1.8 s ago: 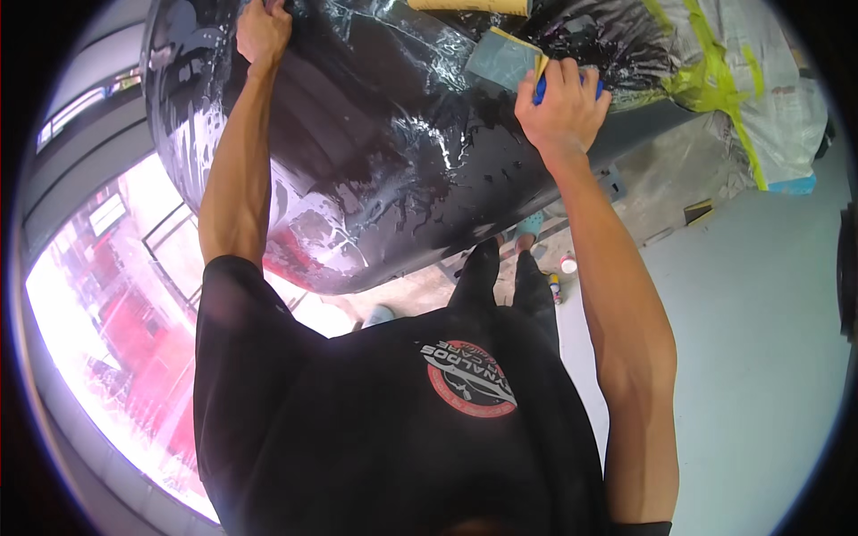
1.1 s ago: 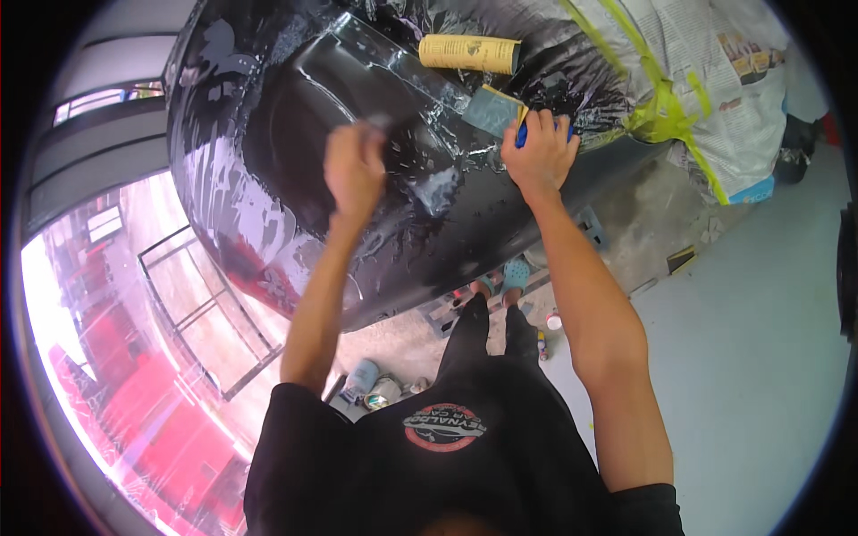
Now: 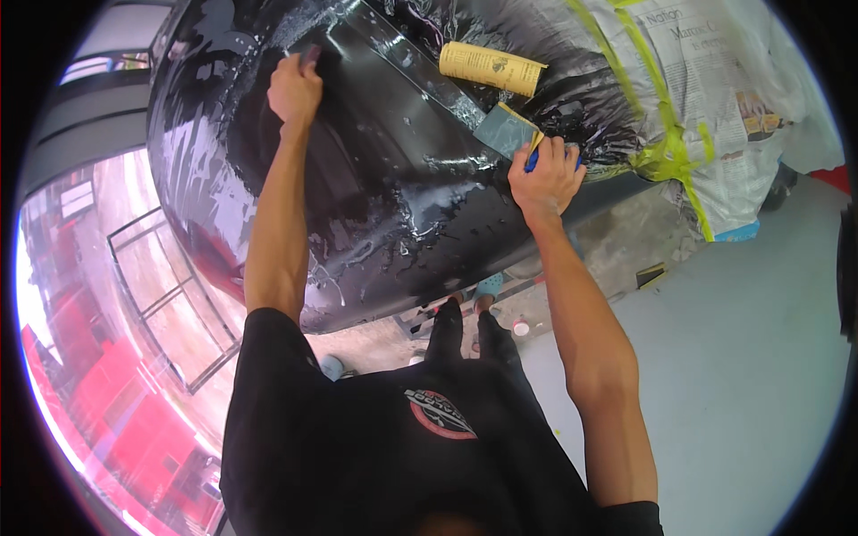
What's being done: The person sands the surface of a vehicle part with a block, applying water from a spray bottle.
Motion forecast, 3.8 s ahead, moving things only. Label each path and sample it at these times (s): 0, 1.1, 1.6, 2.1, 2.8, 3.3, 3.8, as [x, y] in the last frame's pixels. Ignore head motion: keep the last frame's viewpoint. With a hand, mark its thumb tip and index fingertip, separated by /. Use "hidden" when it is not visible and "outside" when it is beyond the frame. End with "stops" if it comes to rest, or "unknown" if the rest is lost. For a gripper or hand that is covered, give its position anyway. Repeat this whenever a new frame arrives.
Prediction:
blue cloth: [534, 158] [428, 254] [351, 293] [277, 222] [488, 132] stops
gray sandpaper with yellow backing: [507, 131] [388, 248] [332, 312] [314, 271] [295, 220] hidden hidden
dark rectangular sanding block: [308, 56] hidden [372, 249] stops
left hand: [311, 59]/[301, 55] [364, 250]/[367, 220] [325, 302]/[343, 269] [306, 207]/[299, 192] [304, 184]/[299, 169] [316, 212]/[315, 198] [271, 203]/[268, 188]
right hand: [526, 142]/[540, 141] [402, 245]/[405, 233] [330, 301]/[340, 290] [252, 216]/[273, 218] [474, 115]/[488, 120] stops

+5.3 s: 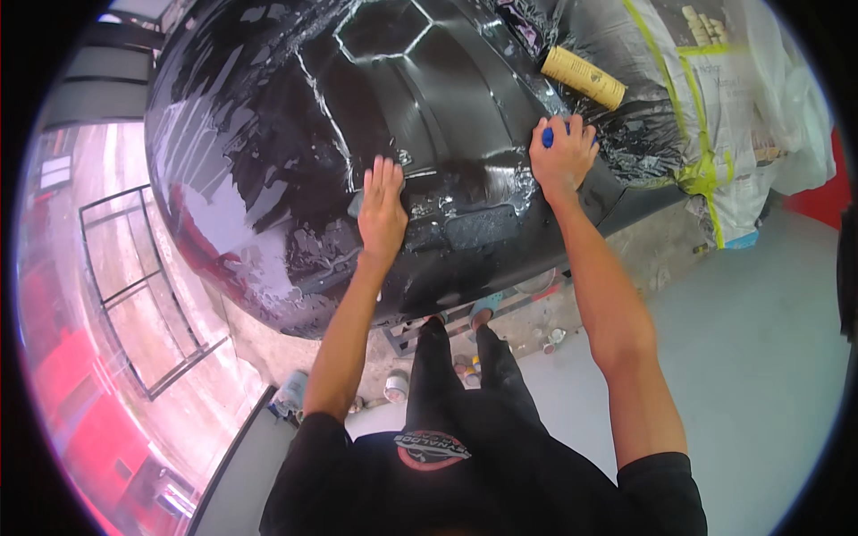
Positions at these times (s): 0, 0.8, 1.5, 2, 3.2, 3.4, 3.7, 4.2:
gray sandpaper with yellow backing: [358, 204] [374, 142] [389, 140] [380, 128] [400, 161] [395, 162] [387, 163] hidden
left hand: [394, 187]/[399, 166] [407, 119]/[419, 93] [429, 123]/[438, 98] [414, 112]/[421, 82] [430, 153]/[445, 126] [407, 90]/[419, 64] [424, 156]/[436, 126] [429, 95]/[427, 68]

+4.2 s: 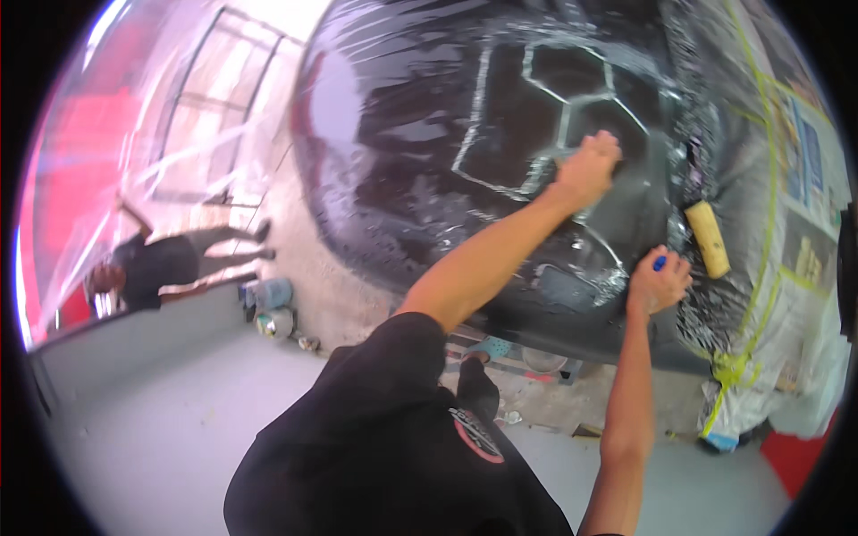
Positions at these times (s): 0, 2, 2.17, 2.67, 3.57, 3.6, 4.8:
blue cloth: [660, 263] [572, 423] [569, 418] [557, 422] [551, 424] [546, 417] [571, 394]
gray sandpaper with yellow backing: hidden [572, 397] [570, 397] [551, 408] [568, 324] [552, 306] [535, 271]
dark rectangular sanding block: [564, 287] [566, 397] [566, 396] hidden hidden hidden hidden
left hand: [606, 167]/[620, 147] [555, 401]/[585, 386] [558, 401]/[584, 381] [559, 412]/[567, 407] [565, 340]/[559, 330] [559, 317]/[552, 307] [531, 276]/[534, 270]
right hand: [663, 245]/[667, 253] [580, 421]/[589, 374] [570, 417]/[605, 375] [565, 410]/[604, 388] [565, 407]/[574, 395] [565, 405]/[566, 394] [591, 387]/[587, 385]

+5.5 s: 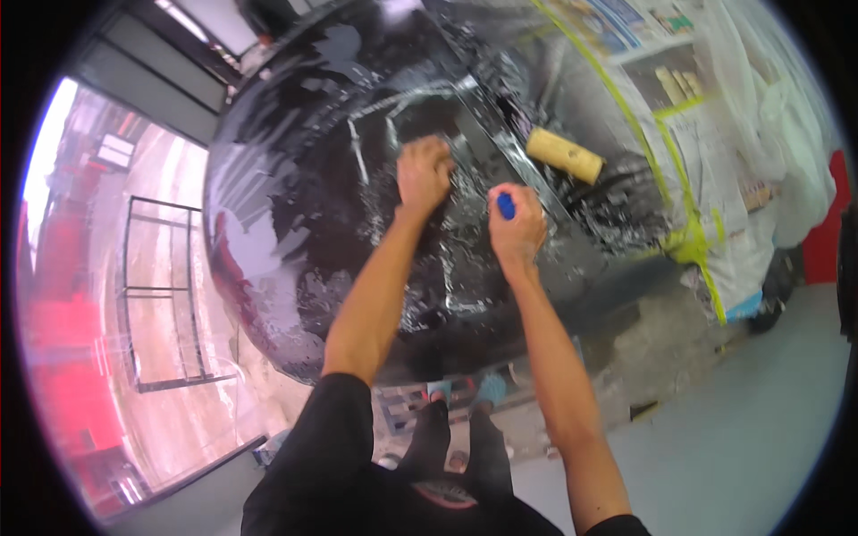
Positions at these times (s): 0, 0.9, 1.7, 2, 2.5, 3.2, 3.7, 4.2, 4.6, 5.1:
blue cloth: [505, 205] [569, 220] [571, 223] [561, 218] [571, 227] [557, 219] [566, 222] stops
gray sandpaper with yellow backing: hidden [464, 184] [463, 179] [447, 131] [473, 183] [446, 136] [450, 179] [452, 218] [448, 208] [436, 206]
left hand: [447, 159]/[447, 146] [466, 189]/[465, 172] [465, 183]/[466, 165] [452, 154]/[455, 136] [475, 196]/[477, 178] [448, 150]/[449, 134] [453, 186]/[455, 168] [452, 228]/[458, 209] [446, 218]/[452, 201] [435, 219]/[442, 202]
right hand: [492, 193]/[498, 186] [563, 211]/[573, 207] [568, 212]/[575, 209] [557, 208]/[565, 203] [565, 215]/[574, 211] [550, 211]/[561, 208] [560, 211]/[570, 209] stops

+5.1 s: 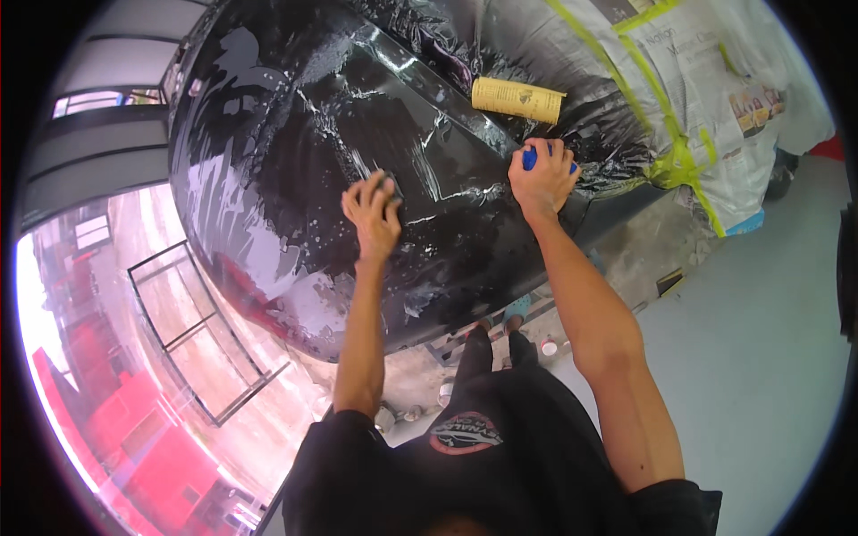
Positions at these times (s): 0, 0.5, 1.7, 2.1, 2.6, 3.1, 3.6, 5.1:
blue cloth: [530, 158] [524, 155] [545, 155] [543, 158] [541, 156] [529, 158] [512, 156] [532, 162]
gray sandpaper with yellow backing: [389, 186] [337, 142] [391, 194] [395, 196] [405, 182] [389, 139] [355, 98] [417, 164]
left hand: [393, 198]/[393, 180] [340, 141]/[327, 124] [404, 202]/[387, 181] [406, 201]/[396, 183] [417, 194]/[411, 174] [394, 147]/[386, 128] [363, 99]/[346, 78] [419, 167]/[410, 145]
right hand: [520, 150]/[529, 144] [513, 146]/[522, 139] [534, 146]/[542, 139] [533, 146]/[540, 139] [530, 147]/[536, 140] [520, 146]/[529, 139] [502, 145]/[512, 138] [524, 152]/[535, 146]

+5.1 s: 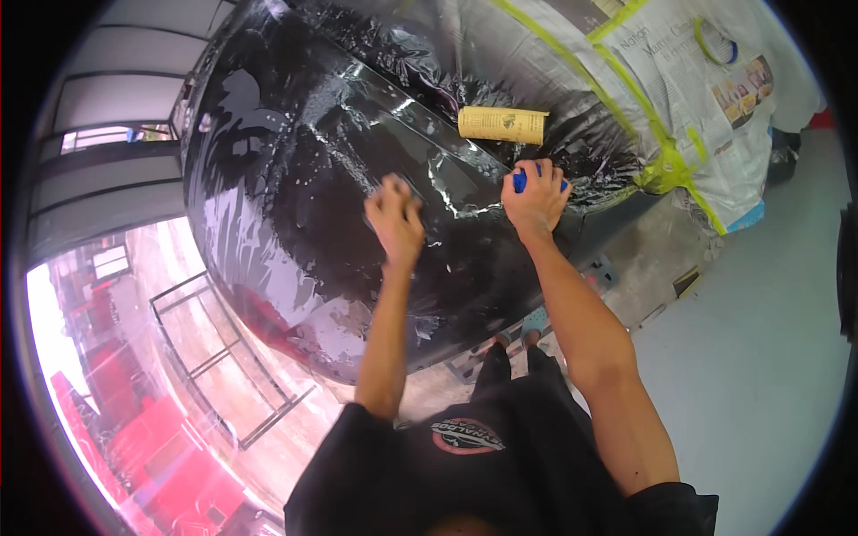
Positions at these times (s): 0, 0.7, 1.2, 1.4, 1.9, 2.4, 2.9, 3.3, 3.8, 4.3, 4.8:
blue cloth: [520, 181] [499, 179] [504, 178] [515, 181] [516, 184] [513, 180] [512, 176] [529, 176] [521, 174] stops
gray sandpaper with yellow backing: [409, 196] [350, 128] [349, 127] [404, 187] [376, 191] [329, 194] [313, 199] [352, 218] [315, 192] [304, 179] [297, 174]
left hand: [412, 199]/[401, 179] [357, 126]/[339, 111] [360, 120]/[346, 114] [417, 195]/[409, 178] [385, 196]/[374, 175] [333, 194]/[322, 180] [316, 200]/[299, 186] [361, 223]/[352, 210] [322, 194]/[308, 178] [314, 182]/[297, 167] [310, 176]/[292, 162]
right hand: [512, 171]/[521, 164] [493, 169]/[501, 162] [496, 170]/[504, 163] [508, 173]/[515, 166] [510, 172]/[518, 165] [502, 170]/[510, 163] [502, 167]/[510, 160] [518, 165]/[526, 160] [511, 165]/[518, 160] stops

